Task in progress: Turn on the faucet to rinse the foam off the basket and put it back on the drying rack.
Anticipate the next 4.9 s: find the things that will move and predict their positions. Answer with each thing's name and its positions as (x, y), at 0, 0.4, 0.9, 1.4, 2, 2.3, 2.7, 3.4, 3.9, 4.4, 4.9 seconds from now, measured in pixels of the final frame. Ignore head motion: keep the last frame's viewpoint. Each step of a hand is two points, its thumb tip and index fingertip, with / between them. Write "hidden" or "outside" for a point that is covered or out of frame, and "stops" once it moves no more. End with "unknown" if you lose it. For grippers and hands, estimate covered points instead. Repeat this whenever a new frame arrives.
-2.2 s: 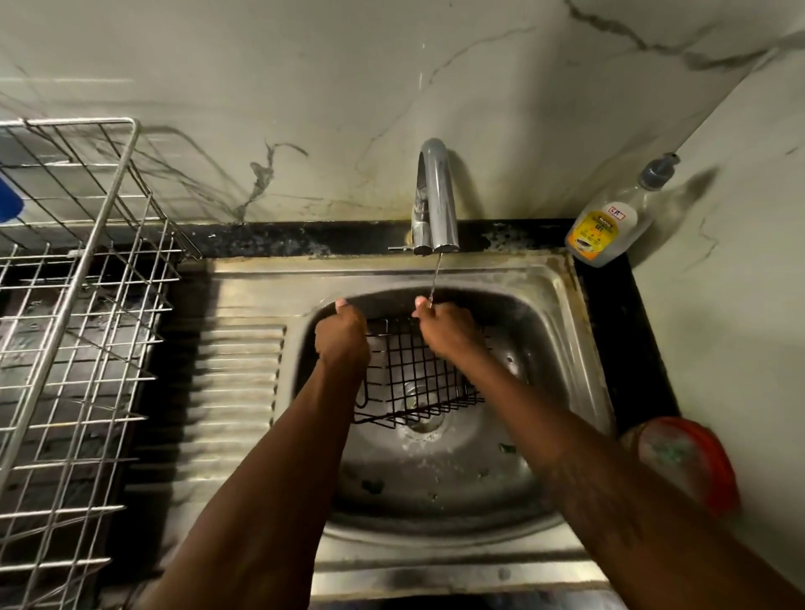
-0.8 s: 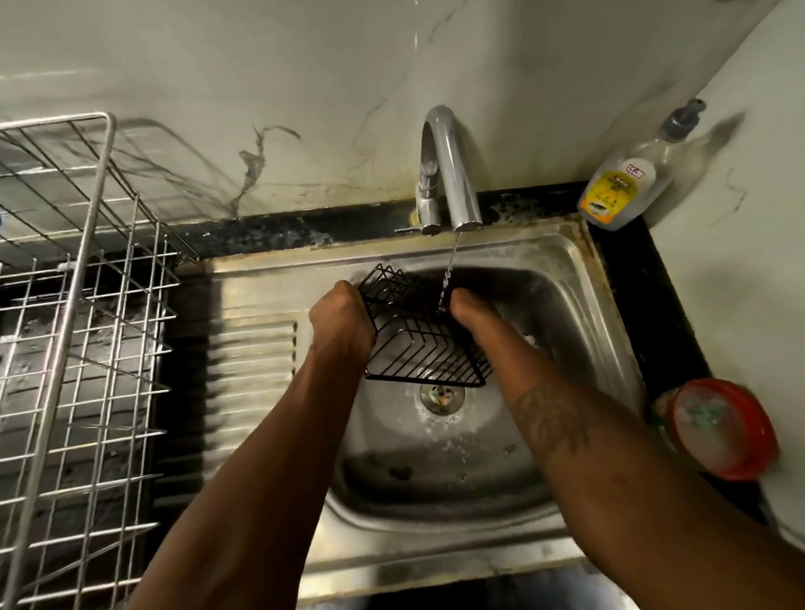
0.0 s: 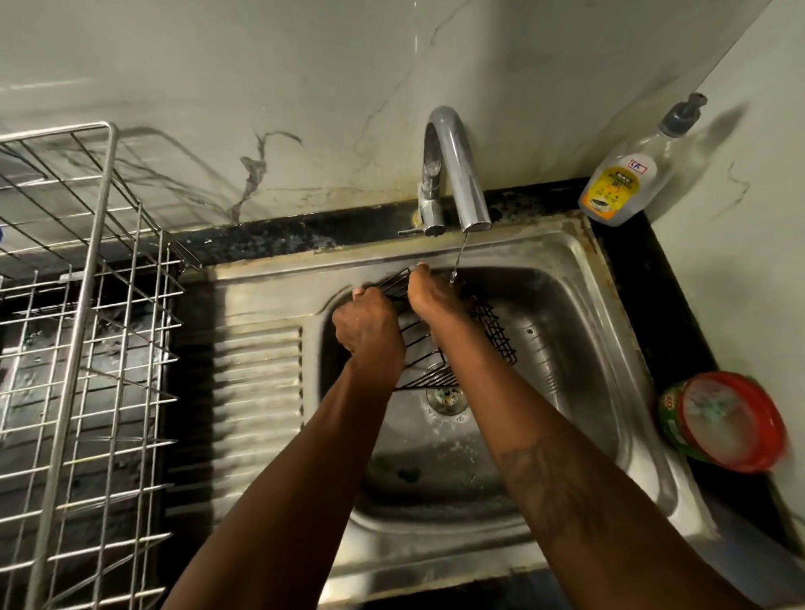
black wire basket: (438, 333) (444, 336) (426, 316) (440, 357) (429, 345) (435, 347) (435, 347) (431, 344) (443, 332) (440, 322) (430, 325)
left hand: (359, 289)/(365, 306) (388, 330)/(388, 331) (376, 308)/(377, 314) (357, 327)/(369, 317) (353, 305)/(372, 313) (349, 297)/(348, 319) (352, 294)/(352, 319) (353, 293)/(352, 314) (366, 278)/(366, 286) (376, 317)/(374, 324) (365, 337)/(381, 334)
right hand: (422, 266)/(443, 281) (404, 279)/(423, 283) (406, 264)/(413, 282) (456, 325)/(470, 347) (466, 288)/(482, 305) (428, 293)/(454, 294) (422, 277)/(440, 284) (449, 297)/(445, 285) (386, 276)/(414, 265) (373, 268)/(388, 273) (414, 285)/(427, 283)

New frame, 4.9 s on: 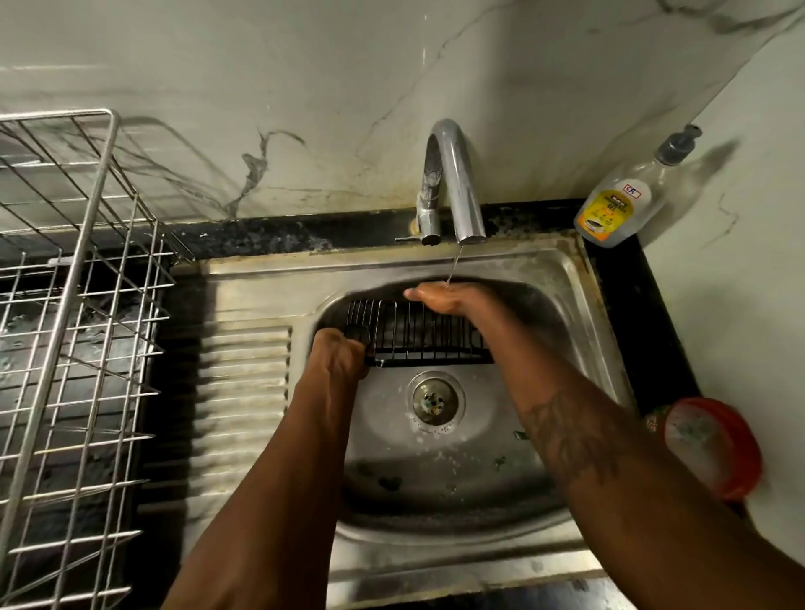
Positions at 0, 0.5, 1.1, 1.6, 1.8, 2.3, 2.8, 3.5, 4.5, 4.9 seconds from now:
black wire basket: (421, 333) (442, 343) (465, 344) (448, 338) (442, 336) (436, 344) (450, 344) (472, 336) (437, 331) (437, 332)
chrome faucet handle: (407, 239) (407, 239) (407, 239) (407, 239) (407, 239) (407, 239) (407, 239) (407, 239) (407, 236) (427, 226)
left hand: (355, 341)/(372, 339) (389, 295)/(406, 298) (460, 256)/(474, 286) (433, 261)/(441, 280) (417, 261)/(418, 290) (389, 284)/(383, 322) (396, 280)/(412, 292) (413, 256)/(429, 283) (386, 266)/(383, 272) (380, 264)/(372, 272)
right hand: (408, 292)/(421, 291) (415, 272)/(431, 269) (487, 264)/(499, 286) (457, 256)/(447, 293) (433, 262)/(438, 297) (432, 270)/(454, 294) (443, 258)/(464, 295) (433, 251)/(452, 294) (394, 259)/(392, 237) (427, 242)/(437, 218)

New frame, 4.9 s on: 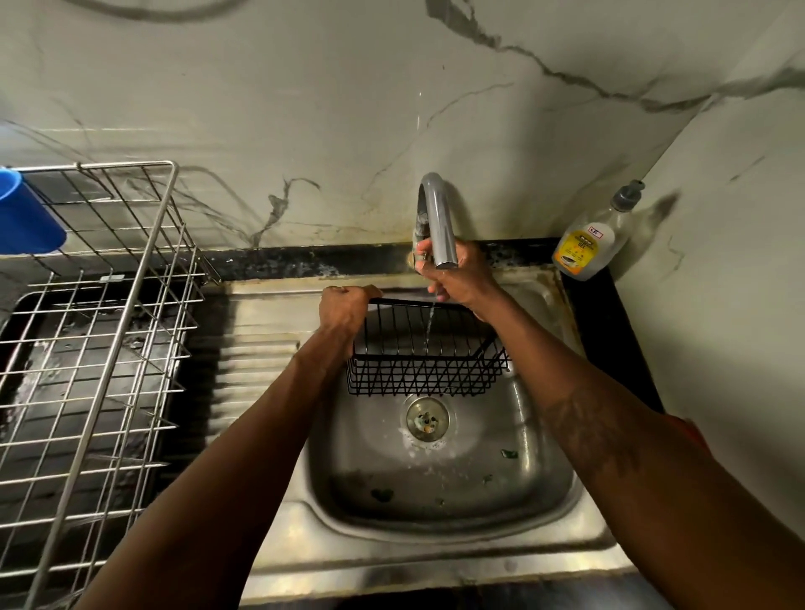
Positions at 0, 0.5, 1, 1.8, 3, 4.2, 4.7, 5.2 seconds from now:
black wire basket: (425, 348) (408, 352) (439, 360) (439, 390) (430, 392) (400, 420) (296, 452) outside
left hand: (377, 288)/(371, 295) (339, 302)/(331, 312) (370, 304)/(385, 329) (387, 346)/(379, 362) (376, 347)/(355, 381) (320, 407)/(305, 416) (153, 521)/(214, 525) outside
right hand: (418, 270)/(428, 251) (492, 306)/(463, 322) (500, 338)/(498, 346) (501, 338)/(502, 361) (501, 342)/(497, 363) (472, 329)/(466, 352) (353, 280)/(385, 278) outside/(9, 282)

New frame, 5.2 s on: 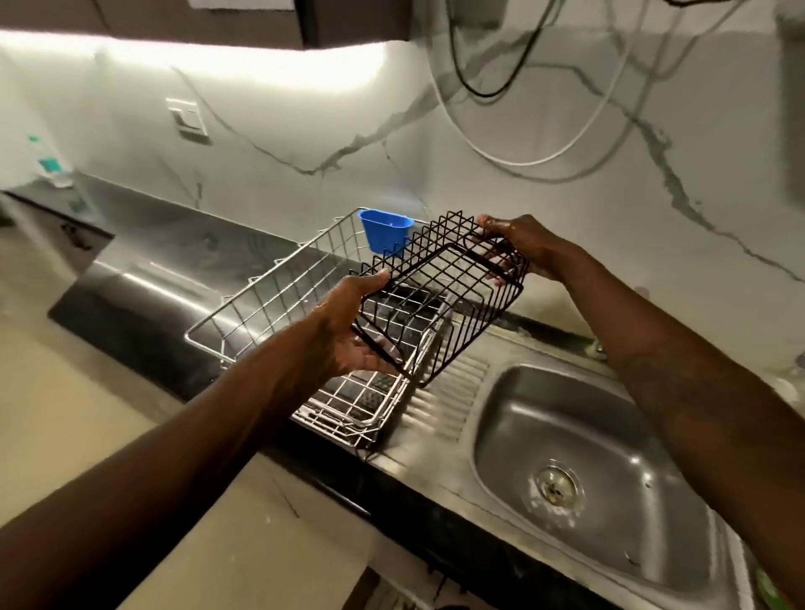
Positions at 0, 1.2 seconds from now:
black wire basket: (436, 296) (367, 327)
left hand: (392, 282)/(372, 303) (342, 317)/(321, 338)
right hand: (467, 221)/(470, 247) (373, 280)/(384, 289)

